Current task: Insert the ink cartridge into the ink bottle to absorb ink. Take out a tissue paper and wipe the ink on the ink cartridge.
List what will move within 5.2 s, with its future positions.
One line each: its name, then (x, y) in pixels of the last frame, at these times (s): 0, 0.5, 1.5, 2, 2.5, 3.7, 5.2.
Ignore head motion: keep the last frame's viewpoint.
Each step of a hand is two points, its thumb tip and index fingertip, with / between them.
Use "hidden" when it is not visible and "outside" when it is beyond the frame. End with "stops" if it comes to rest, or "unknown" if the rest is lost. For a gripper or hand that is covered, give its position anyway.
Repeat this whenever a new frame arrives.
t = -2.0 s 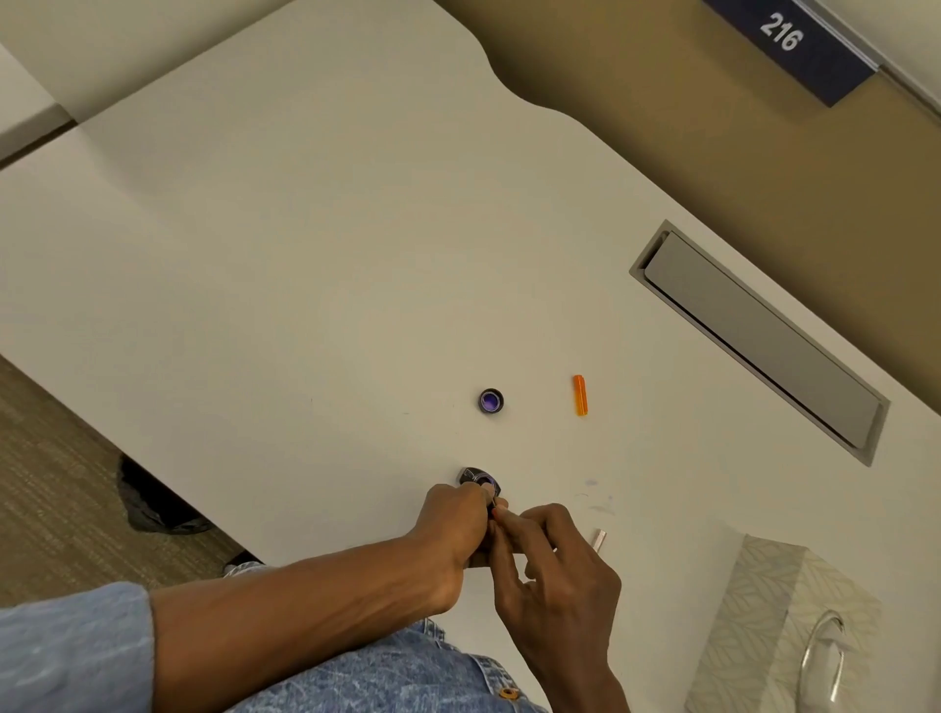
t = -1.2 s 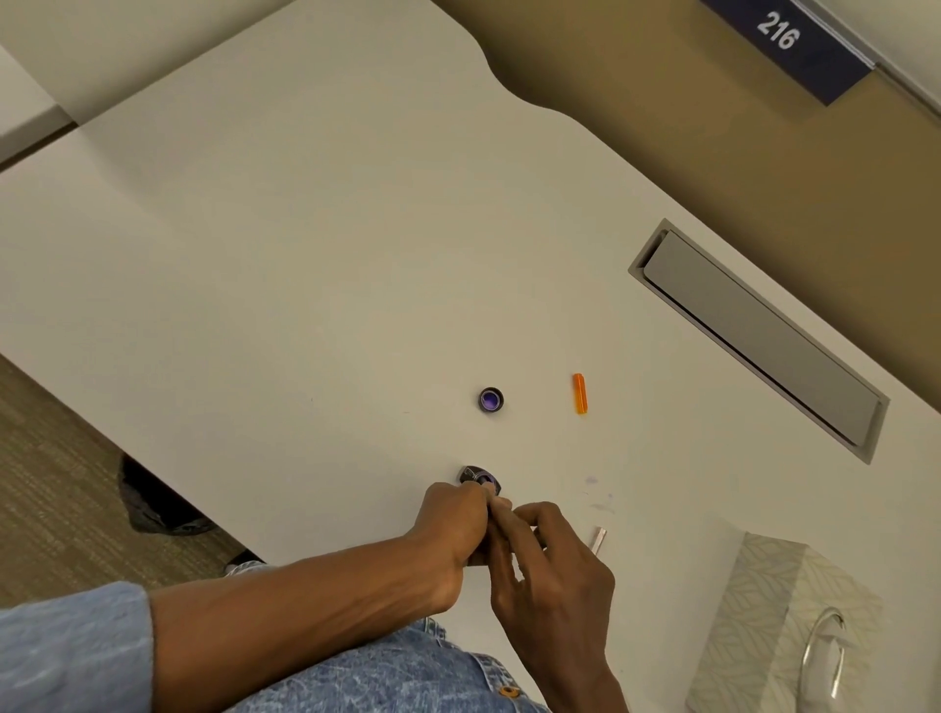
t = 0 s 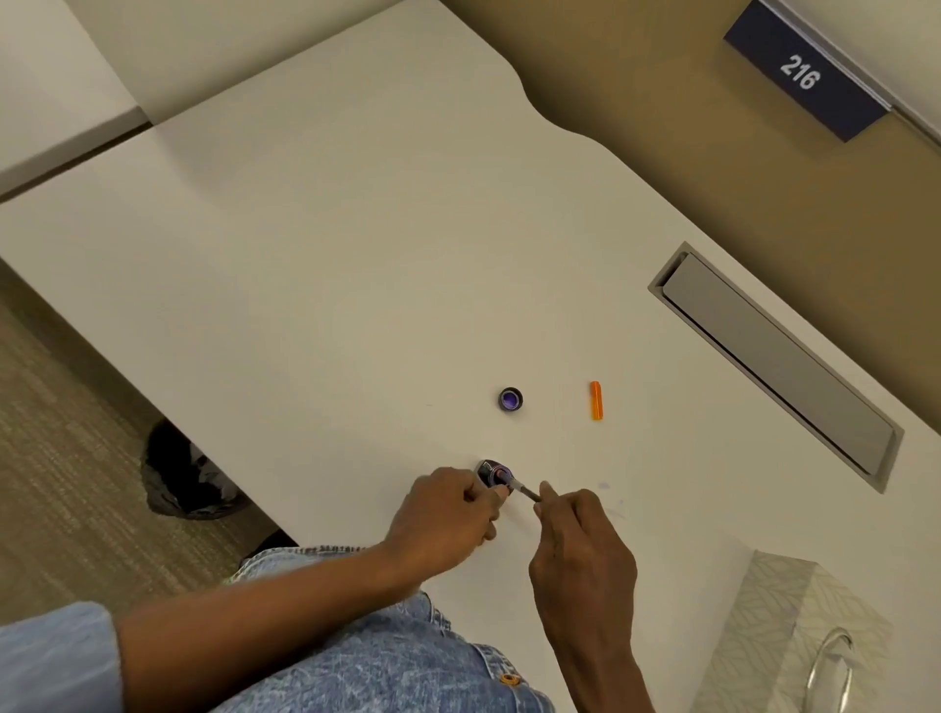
ink cartridge with orange nib section: (528, 492) (535, 494) (533, 499) (535, 504) (546, 513) (613, 597) (819, 702)
left hand: (501, 478)/(495, 511) (458, 518)/(448, 431) (458, 521)/(448, 434) (457, 523)/(448, 435) (457, 522)/(449, 434) (636, 602)/(619, 607) (835, 712)/outside
right hand: (543, 526)/(543, 494) (558, 521)/(556, 503) (555, 518)/(554, 503) (553, 521)/(551, 504) (571, 538)/(566, 523) (609, 645)/(592, 620) (843, 704)/outside

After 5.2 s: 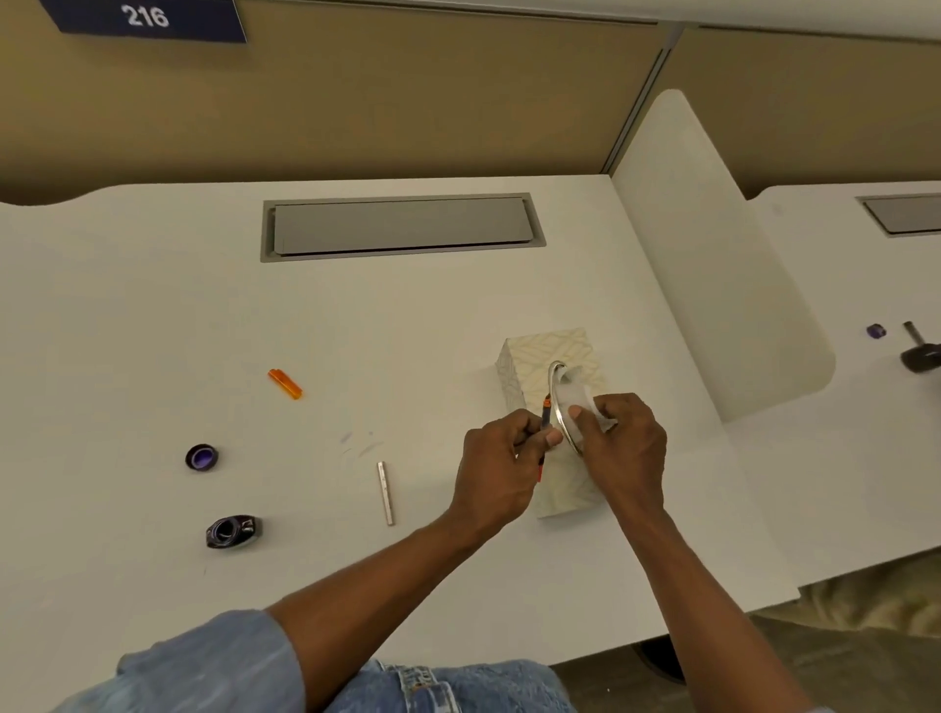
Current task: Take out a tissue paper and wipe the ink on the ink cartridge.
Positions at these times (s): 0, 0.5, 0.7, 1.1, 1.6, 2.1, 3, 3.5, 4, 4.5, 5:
ink cartridge with orange nib section: (544, 432) (553, 426) (553, 426) (517, 429) (441, 515) (312, 560) (187, 629) (159, 641) (160, 644) (172, 642) (181, 638)
white tissue: (578, 401) (618, 397) (654, 384) (648, 409) (496, 483) (409, 558) (225, 692) (289, 620) (223, 638) (229, 618) (212, 605)
left hand: (553, 428)/(548, 448) (554, 430)/(549, 448) (556, 432)/(549, 450) (527, 416)/(530, 426) (450, 504)/(443, 509) (318, 547)/(325, 559) (184, 613)/(221, 611) (168, 616)/(173, 631) (175, 617)/(180, 639) (183, 612)/(195, 628) (208, 634)/(186, 650)
right hand: (578, 411)/(592, 417) (642, 371)/(652, 396) (699, 346)/(700, 366) (673, 377)/(665, 397) (541, 438)/(501, 429) (457, 458)/(462, 464) (211, 641)/(258, 555) (281, 591)/(311, 541) (248, 589)/(260, 562) (238, 584)/(246, 564) (248, 566)/(235, 577)

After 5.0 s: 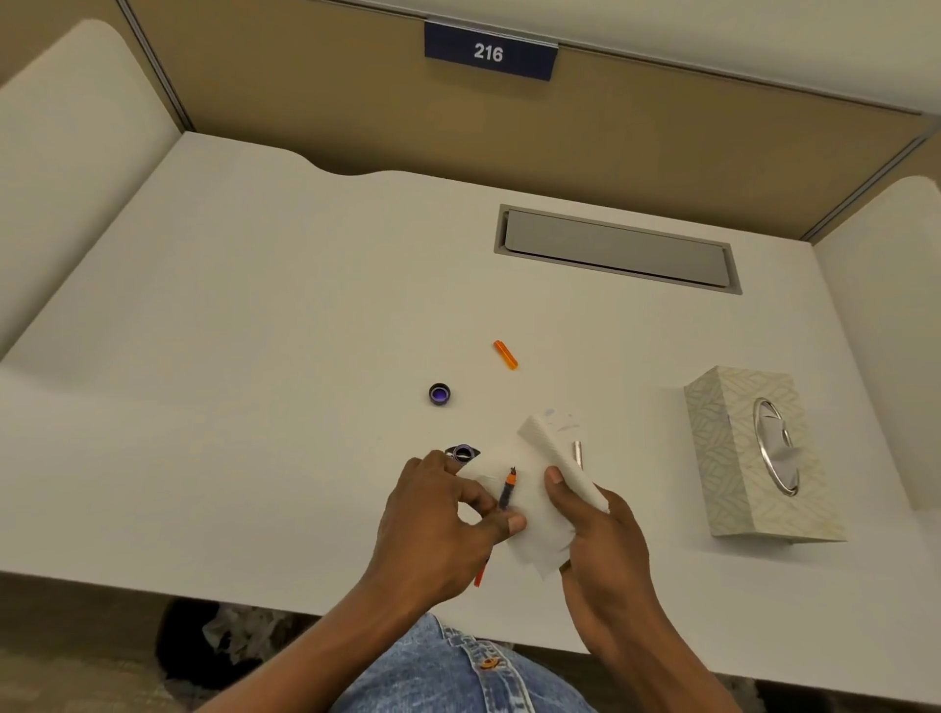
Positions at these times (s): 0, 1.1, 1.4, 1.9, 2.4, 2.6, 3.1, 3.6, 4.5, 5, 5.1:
ink cartridge with orange nib section: (500, 510) (495, 510) (504, 510) (497, 514) (493, 517) (499, 518) (492, 518) (492, 527) (494, 516) (484, 511) (480, 506)
left hand: (526, 512)/(498, 520) (482, 509)/(499, 540) (515, 514)/(492, 545) (521, 522)/(475, 528) (503, 512)/(480, 526) (498, 510)/(485, 524) (506, 514)/(485, 528) (514, 532)/(480, 539) (507, 519)/(485, 539) (492, 486)/(507, 500) (486, 484)/(505, 490)
right hand: (555, 474)/(550, 478) (559, 466)/(537, 464) (548, 466)/(521, 472) (551, 477)/(528, 470) (555, 477)/(526, 473) (559, 478)/(531, 465) (560, 477)/(532, 462) (556, 482)/(528, 468) (567, 468)/(544, 457) (543, 480)/(537, 460) (542, 487)/(530, 466)

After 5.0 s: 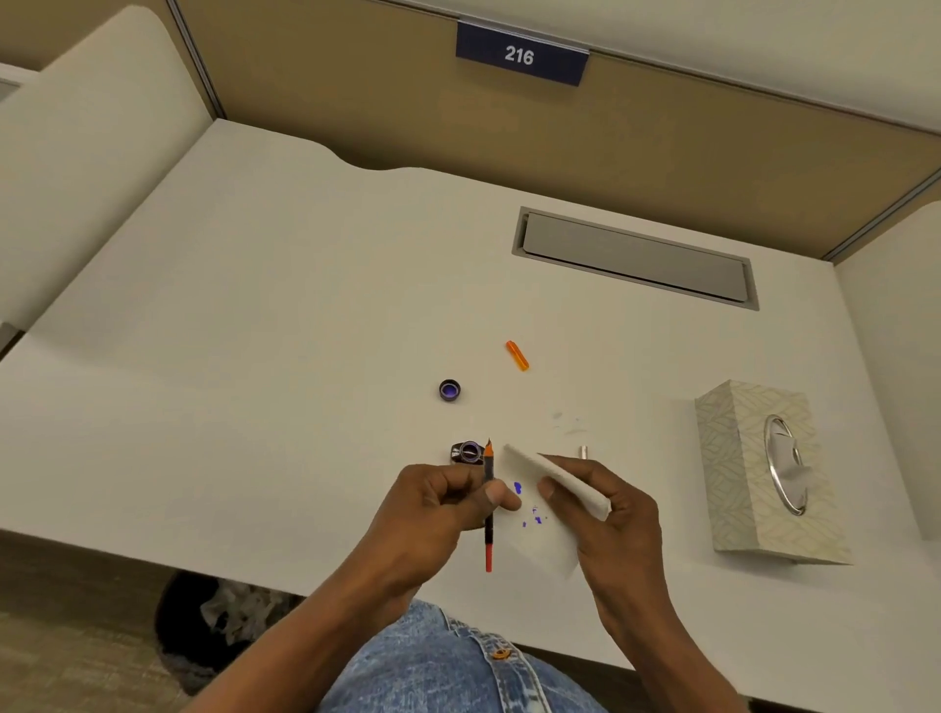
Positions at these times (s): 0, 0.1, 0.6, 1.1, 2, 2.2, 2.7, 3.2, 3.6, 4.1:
ink cartridge with orange nib section: (490, 506) (485, 501) (469, 469) (463, 455) (507, 474) (511, 473) (511, 474) (520, 477) stops
white tissue: (544, 509) (541, 508) (516, 494) (547, 472) (535, 453) (533, 452) (530, 452) (529, 449) (524, 455) (524, 456)
left hand: (499, 482)/(513, 497) (493, 480)/(511, 487) (471, 451)/(492, 456) (472, 427)/(483, 461) (501, 470)/(523, 510) (509, 472)/(519, 509) (524, 478)/(506, 501) (525, 476)/(520, 510) (510, 486)/(522, 512) (529, 488)/(518, 519)
right hand: (549, 480)/(545, 459) (548, 487)/(537, 465) (543, 519)/(522, 490) (544, 474)/(563, 440) (559, 455)/(540, 431) (556, 454)/(538, 428) (556, 454)/(535, 430) (573, 451)/(537, 436) (573, 456)/(540, 439) (568, 462)/(538, 441)

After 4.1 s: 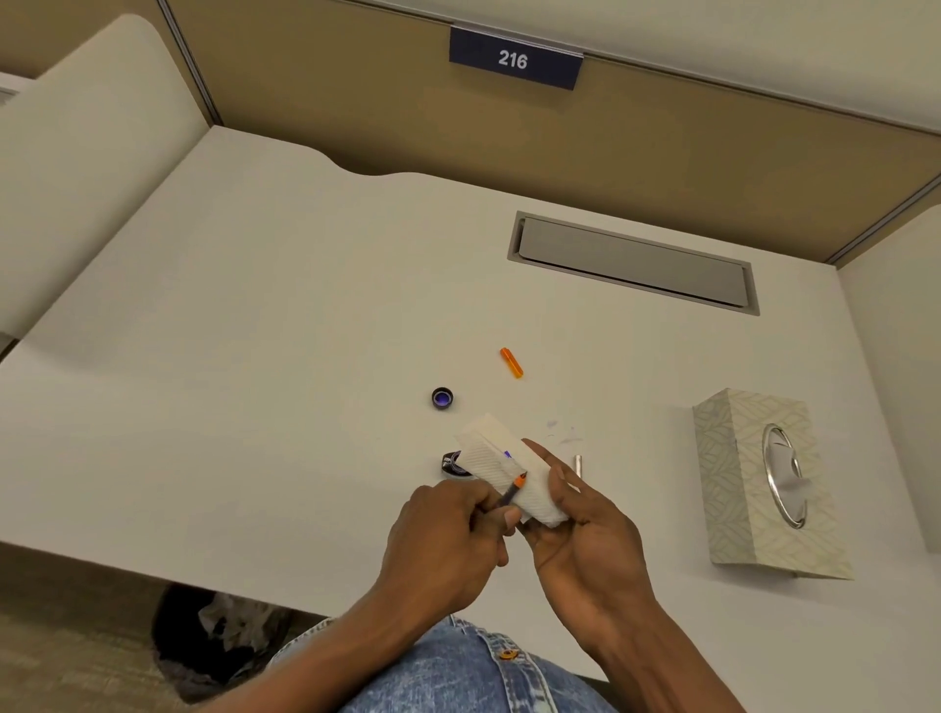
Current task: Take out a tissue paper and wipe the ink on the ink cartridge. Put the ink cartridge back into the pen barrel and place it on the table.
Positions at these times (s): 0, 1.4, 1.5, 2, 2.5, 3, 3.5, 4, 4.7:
ink cartridge with orange nib section: (507, 497) (479, 496) (476, 500) (493, 532) (479, 511) (508, 590) (525, 593) (498, 507) (476, 451)
white tissue: (512, 469) (521, 524) (526, 530) (532, 550) (511, 543) (523, 564) (546, 572) (512, 481) (491, 424)
silver pen barrel: (578, 468) (578, 468) (578, 468) (578, 468) (578, 468) (578, 468) (578, 468) (580, 483) (558, 463)
left hand: (515, 502)/(504, 534) (504, 500)/(484, 514) (499, 505)/(482, 517) (521, 527)/(506, 530) (505, 511)/(490, 517) (553, 581)/(529, 587) (562, 586)/(549, 594) (521, 493)/(517, 497) (484, 430)/(494, 431)
right hand: (555, 476)/(527, 453) (548, 494)/(536, 491) (549, 496)/(540, 487) (545, 510)/(522, 505) (516, 523)/(505, 508) (530, 543)/(538, 531) (540, 541)/(537, 520) (580, 491)/(598, 486) (561, 481)/(566, 484)

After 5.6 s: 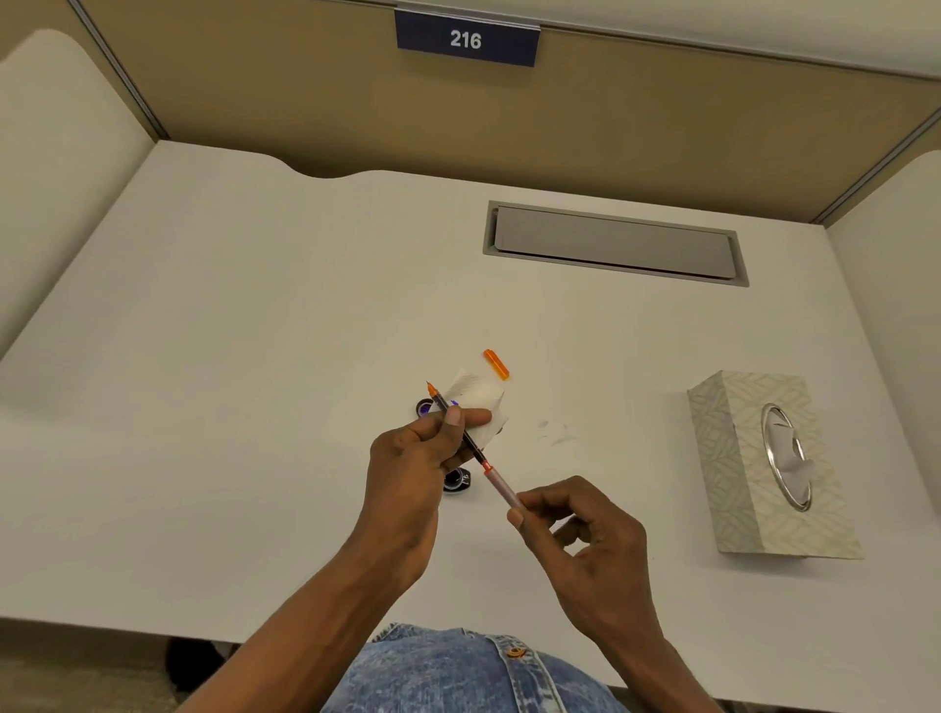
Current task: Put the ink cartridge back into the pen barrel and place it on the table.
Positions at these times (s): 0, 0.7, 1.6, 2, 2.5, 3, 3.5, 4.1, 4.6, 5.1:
ink cartridge with orange nib section: (463, 434) (482, 439) stops
white tissue: (475, 404) (504, 418) (511, 424) stops
silver pen barrel: (504, 491) (510, 474) (522, 477) (516, 476) (511, 474) (508, 474) (510, 476) (516, 484) stops
left hand: (461, 413)/(482, 410) (481, 428)/(512, 427) (489, 431)/(520, 431) (487, 431)/(516, 429) (487, 432)/(516, 430) (486, 435)/(516, 437) (490, 435)/(518, 437) stops
right hand: (515, 510)/(523, 503) (520, 490)/(527, 482) (521, 491)/(534, 481) (517, 491)/(526, 467) (524, 487)/(518, 483) (523, 491)/(513, 485) (522, 490)/(516, 485) (505, 494)/(522, 479) stops

